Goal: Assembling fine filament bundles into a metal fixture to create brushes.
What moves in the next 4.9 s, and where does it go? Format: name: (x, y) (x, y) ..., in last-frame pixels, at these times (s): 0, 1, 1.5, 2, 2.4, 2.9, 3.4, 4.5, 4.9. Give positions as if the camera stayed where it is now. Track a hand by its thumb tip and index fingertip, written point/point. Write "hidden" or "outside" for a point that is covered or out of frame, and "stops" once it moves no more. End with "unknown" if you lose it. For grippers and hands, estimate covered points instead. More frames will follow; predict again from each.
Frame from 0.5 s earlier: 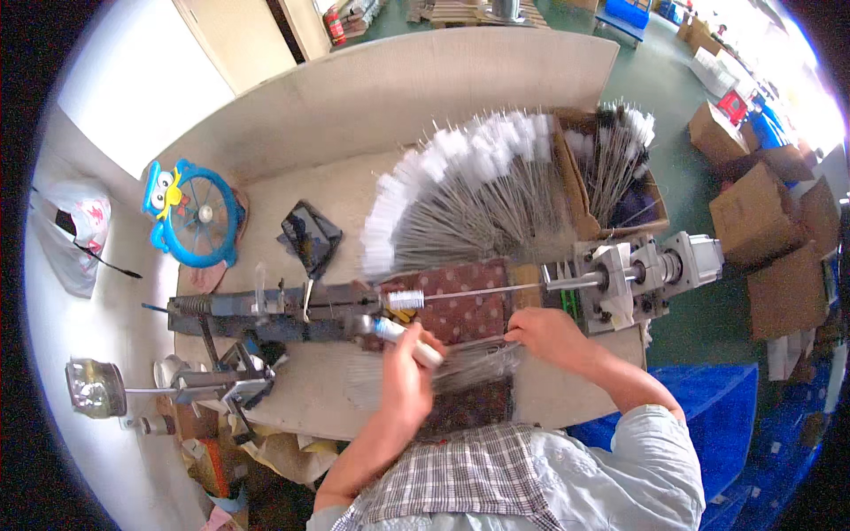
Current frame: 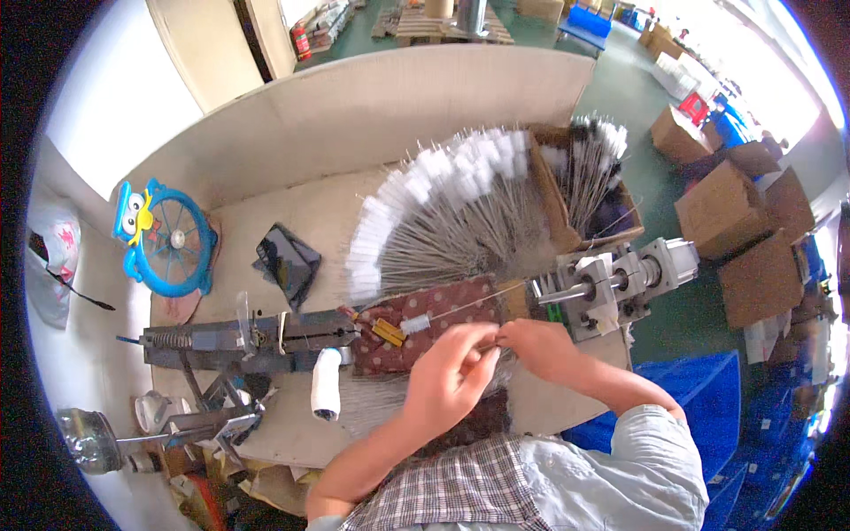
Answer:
white-wrapped lever handle: (325, 382) (325, 382) (325, 382) (325, 382) (385, 364) (366, 364) (377, 366) (377, 366) hidden
yellow bristle clip: (388, 332) (388, 332) (388, 332) (384, 333) (381, 333) (379, 334) (412, 357) (464, 314) (380, 314)
white-bristled wire brush: (456, 309) (437, 298) (427, 293) hidden hidden hidden hidden hidden hidden
thin metal wire stem: (505, 332) (484, 309) (476, 312) (468, 316) (469, 309) (498, 307) stops
small white filament bundle: hidden hidden hidden hidden hidden hidden (270, 394) (440, 305) (377, 323)
left hand: (491, 355)/(489, 332) (452, 318)/(457, 299) (428, 398)/(431, 389) (331, 380)/(355, 381) (383, 354)/(373, 373) (395, 363)/(379, 357) (259, 405)/(270, 404) (440, 316)/(447, 317) (380, 328)/(394, 334)
right hand: (508, 344)/(506, 339) (539, 339)/(535, 331) (518, 310)/(516, 301) (368, 334)/(367, 327) (376, 332)/(375, 327) (392, 341)/(386, 323) (422, 359)/(421, 348) (477, 314)/(468, 303) (389, 316)/(387, 305)

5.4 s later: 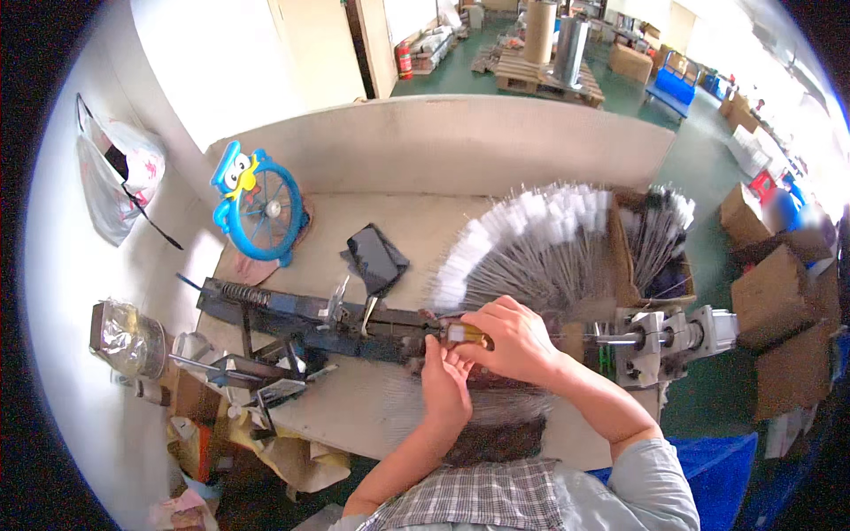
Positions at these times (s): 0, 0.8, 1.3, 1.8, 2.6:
yellow bristle clip: (474, 336) (464, 325) (454, 328) (459, 325) (464, 330)
left hand: (427, 336)/(458, 333) (458, 338)/(460, 333) (442, 337)/(448, 349) (457, 339)/(457, 335) (414, 339)/(456, 328)
right hand: (465, 345)/(467, 321) (484, 347)/(480, 327) (469, 346)/(464, 330) (477, 347)/(472, 329) (495, 351)/(496, 343)

